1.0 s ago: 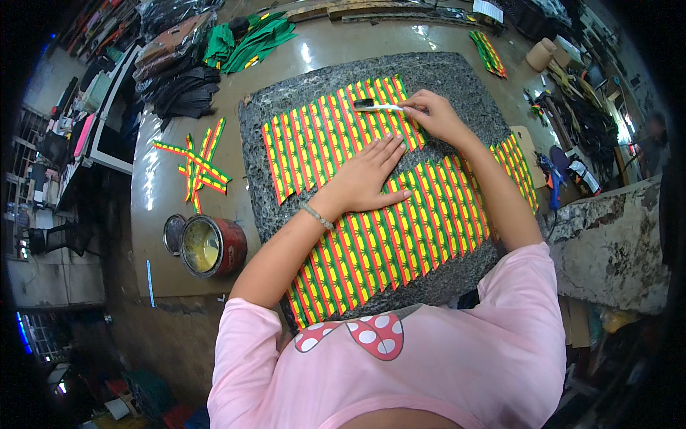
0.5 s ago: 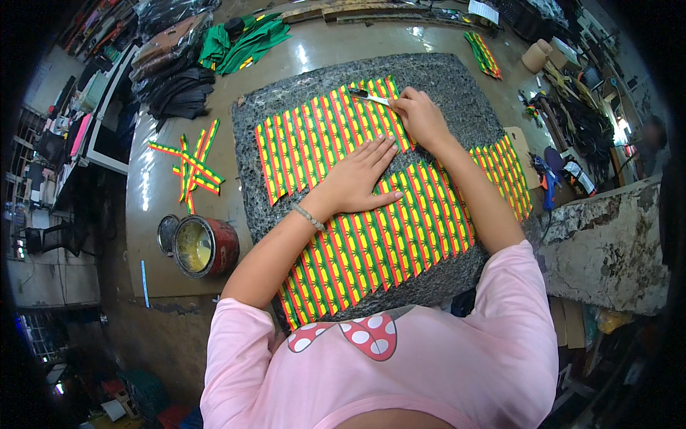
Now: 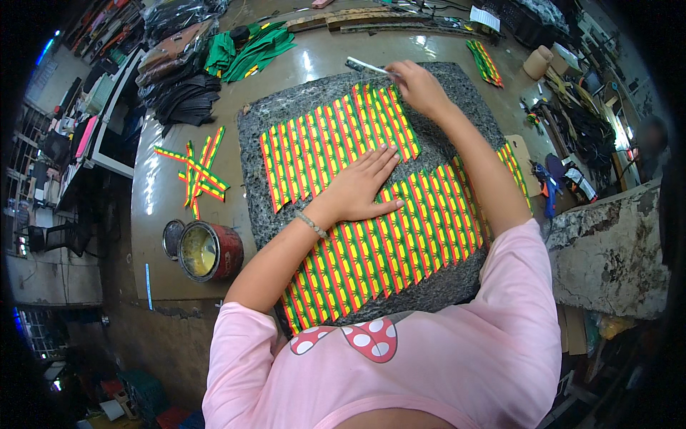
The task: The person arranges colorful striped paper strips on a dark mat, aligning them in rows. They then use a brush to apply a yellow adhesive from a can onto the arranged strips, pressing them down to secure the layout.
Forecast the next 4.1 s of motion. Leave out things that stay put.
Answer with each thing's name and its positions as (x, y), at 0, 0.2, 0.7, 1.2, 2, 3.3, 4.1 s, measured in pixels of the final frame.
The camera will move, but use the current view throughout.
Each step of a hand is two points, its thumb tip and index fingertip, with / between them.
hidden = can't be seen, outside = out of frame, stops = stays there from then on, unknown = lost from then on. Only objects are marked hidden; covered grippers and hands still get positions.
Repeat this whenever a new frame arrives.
white-handled glue brush: (373, 68) (380, 50) (388, 106) (400, 116) (391, 95) (393, 105) (386, 99)
right hand: (394, 77)/(390, 71) (396, 61)/(388, 53) (405, 107)/(398, 103) (427, 115)/(414, 108) (416, 101)/(410, 93) (413, 114)/(404, 110) (402, 106)/(398, 100)

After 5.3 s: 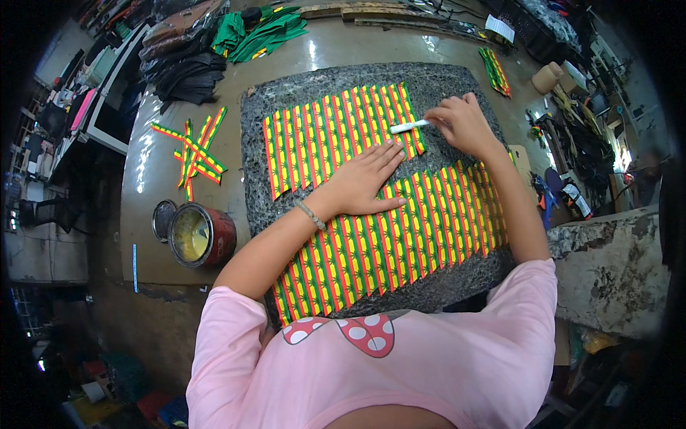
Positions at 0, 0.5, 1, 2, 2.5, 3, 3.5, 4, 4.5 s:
white-handled glue brush: (416, 124) (302, 52) (209, 229) (435, 119) (425, 113) (407, 68) (422, 83) (363, 45) (212, 206)
red can of yellow adhesive: (202, 235) (202, 235) (202, 235) (202, 235) (202, 235) (202, 235) (202, 235) (202, 235) (198, 219)
left hand: (402, 202)/(401, 151) (407, 202)/(405, 149) (411, 198)/(414, 161) (428, 196)/(419, 150) unknown
right hand: (435, 120)/(429, 117) (328, 62)/(325, 58) (219, 213)/(216, 210) (447, 119)/(447, 114) (441, 117)/(439, 113) (420, 74)/(421, 70) (437, 87)/(436, 86) (390, 63)/(382, 55) (239, 226)/(235, 219)

